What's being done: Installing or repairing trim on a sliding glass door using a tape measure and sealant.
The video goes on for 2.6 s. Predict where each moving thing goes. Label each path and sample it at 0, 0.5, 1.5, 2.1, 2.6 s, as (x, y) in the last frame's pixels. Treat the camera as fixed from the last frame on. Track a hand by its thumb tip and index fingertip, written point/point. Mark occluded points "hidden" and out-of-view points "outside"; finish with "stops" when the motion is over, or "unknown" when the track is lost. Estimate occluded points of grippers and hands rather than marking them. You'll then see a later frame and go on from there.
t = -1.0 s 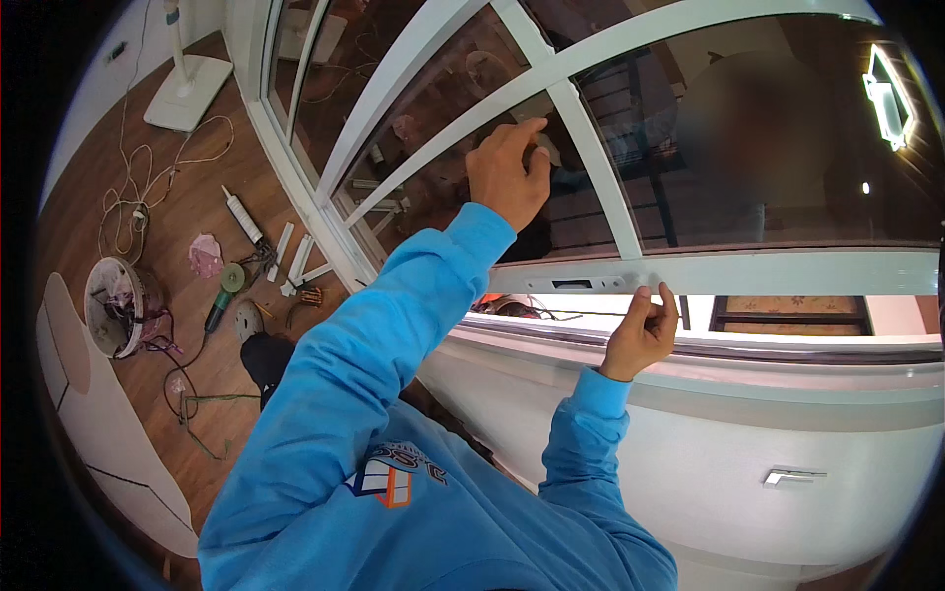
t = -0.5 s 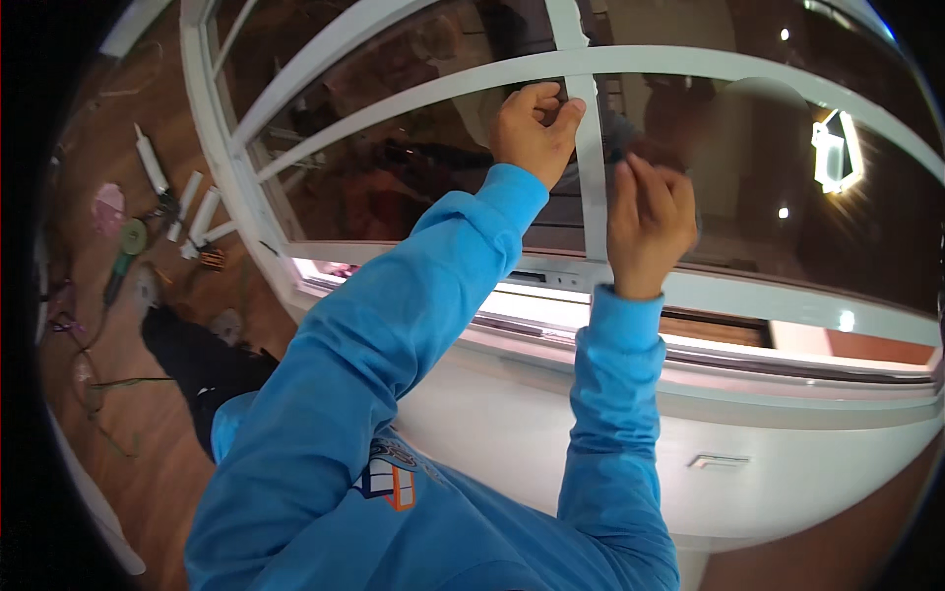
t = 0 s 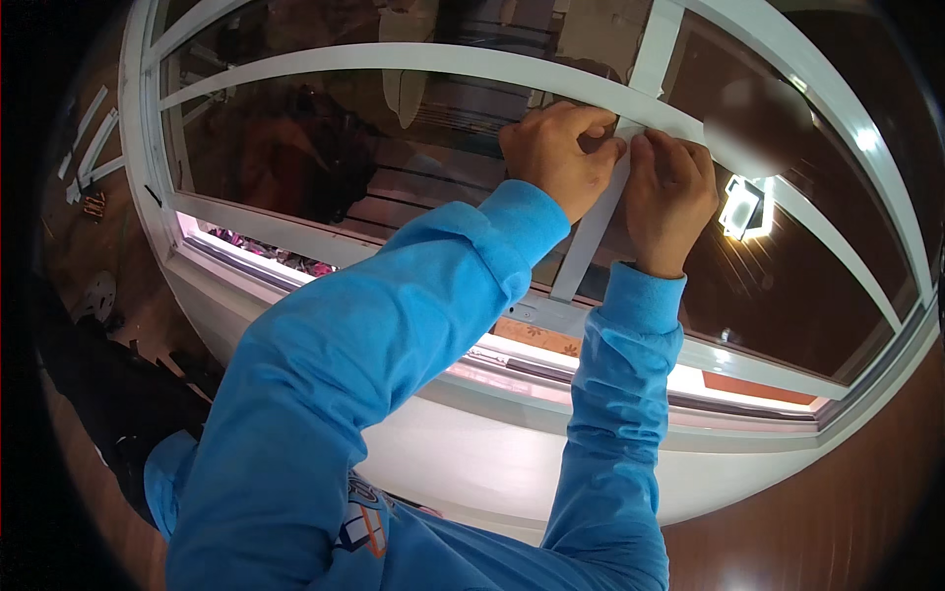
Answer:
left hand: (615, 144)/(605, 119) (619, 144)/(608, 118) (619, 139)/(598, 119) (604, 133)/(587, 118) (104, 243)/(101, 240)
right hand: (642, 142)/(652, 132) (648, 140)/(655, 132) (647, 137)/(665, 144) (690, 218)/(696, 228) (555, 326)/(567, 329)

